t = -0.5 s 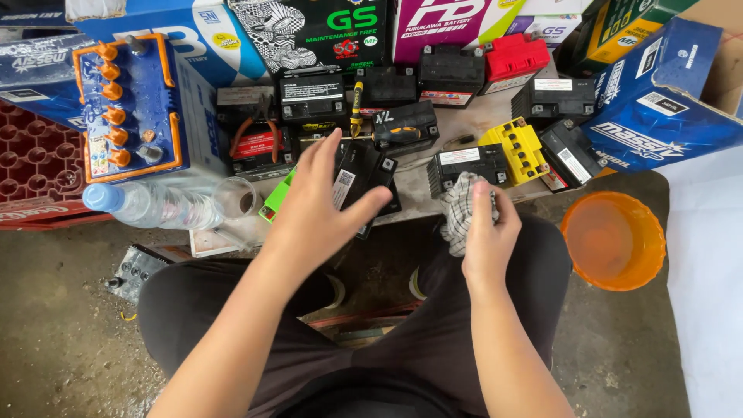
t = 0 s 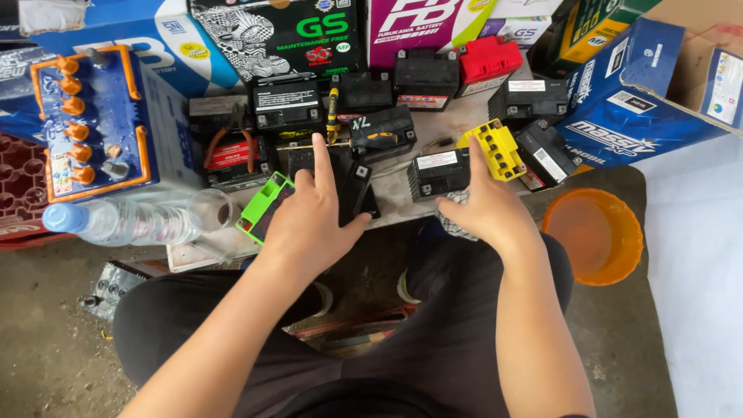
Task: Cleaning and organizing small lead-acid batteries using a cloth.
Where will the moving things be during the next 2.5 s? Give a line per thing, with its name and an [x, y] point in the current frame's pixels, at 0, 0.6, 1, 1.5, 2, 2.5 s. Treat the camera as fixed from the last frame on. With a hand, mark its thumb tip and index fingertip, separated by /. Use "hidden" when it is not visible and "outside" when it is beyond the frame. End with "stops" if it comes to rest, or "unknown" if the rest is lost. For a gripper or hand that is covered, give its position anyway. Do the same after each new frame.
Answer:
black battery with side barcode sticker: [345, 186] [390, 130] [460, 68] [491, 81] [477, 107] [470, 111]
checkered cloth: [457, 218] [467, 221] [471, 218] [472, 213] [479, 211] [473, 217]
left hand: [367, 222]/[313, 140] [391, 168]/[369, 74] [461, 111]/[467, 15] [483, 119]/[512, 36] [462, 136]/[490, 71] [455, 138]/[483, 77]
right hand: [441, 203]/[477, 143] [444, 202]/[455, 142] [453, 196]/[460, 143] [455, 187]/[460, 141] [459, 178]/[466, 145] [459, 190]/[461, 142]

